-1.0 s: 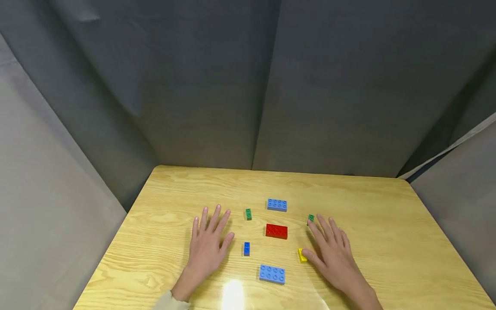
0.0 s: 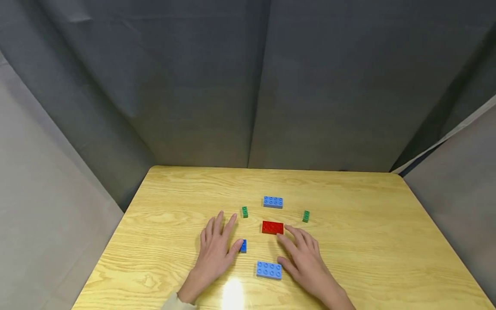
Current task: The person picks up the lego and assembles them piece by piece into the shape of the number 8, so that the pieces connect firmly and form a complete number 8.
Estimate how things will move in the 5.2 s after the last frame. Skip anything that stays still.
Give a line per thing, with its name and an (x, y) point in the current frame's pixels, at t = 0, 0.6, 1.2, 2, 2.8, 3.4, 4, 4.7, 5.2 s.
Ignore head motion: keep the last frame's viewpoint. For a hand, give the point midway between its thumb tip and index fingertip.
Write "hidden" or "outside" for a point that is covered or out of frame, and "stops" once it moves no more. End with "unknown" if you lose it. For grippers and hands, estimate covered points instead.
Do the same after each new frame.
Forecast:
large light blue lego brick: (269, 270) (269, 270) (269, 267) (268, 263) (267, 261) stops
small dark blue lego brick: (243, 246) (243, 246) (243, 246) (244, 246) (245, 247) (248, 247) (249, 248) (254, 251) (257, 254)
left hand: (246, 225) (248, 228) (255, 240) (254, 245) (256, 245) (258, 246) (260, 249) (265, 251) (268, 252)
right hand: (283, 244) (276, 257) (275, 265) (274, 261) (275, 259) stops

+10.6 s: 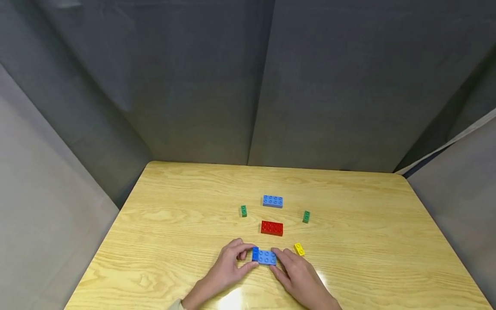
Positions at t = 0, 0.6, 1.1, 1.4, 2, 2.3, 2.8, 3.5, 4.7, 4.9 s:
small yellow lego brick: (299, 249) (299, 249) (299, 249) (299, 249) (299, 249) (299, 249) (300, 250) (297, 255) (292, 254) (290, 253)
right hand: (276, 256) (279, 256) (281, 255) (285, 252) (294, 249) (297, 251) (303, 250) (299, 255) (296, 253) (294, 252)

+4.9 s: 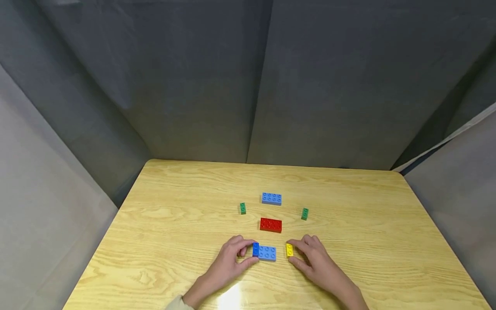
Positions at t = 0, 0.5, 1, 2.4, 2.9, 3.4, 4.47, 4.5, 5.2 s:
small yellow lego brick: (289, 250) (287, 248) (282, 248) (277, 250) stops
right hand: (293, 249) (290, 246) (286, 247) (280, 249) stops

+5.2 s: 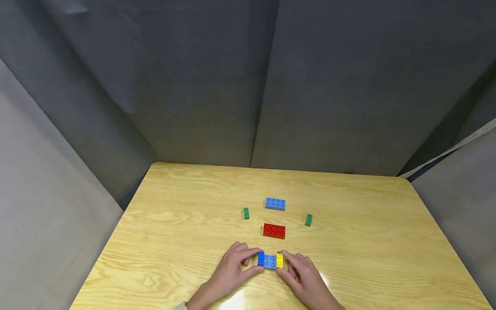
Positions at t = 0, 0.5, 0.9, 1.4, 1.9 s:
left hand: (270, 257) (270, 258) (268, 256) (263, 243) (270, 230)

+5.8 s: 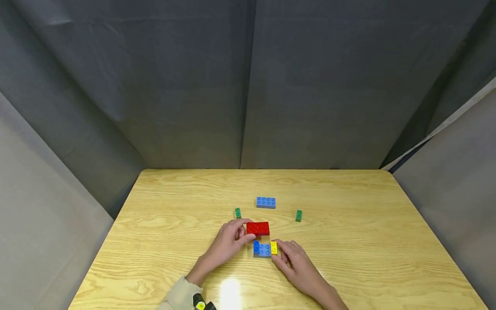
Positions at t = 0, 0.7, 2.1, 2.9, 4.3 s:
large red lego brick: (258, 228) (264, 234) (268, 240) stops
left hand: (262, 227) (268, 231) (273, 238) stops

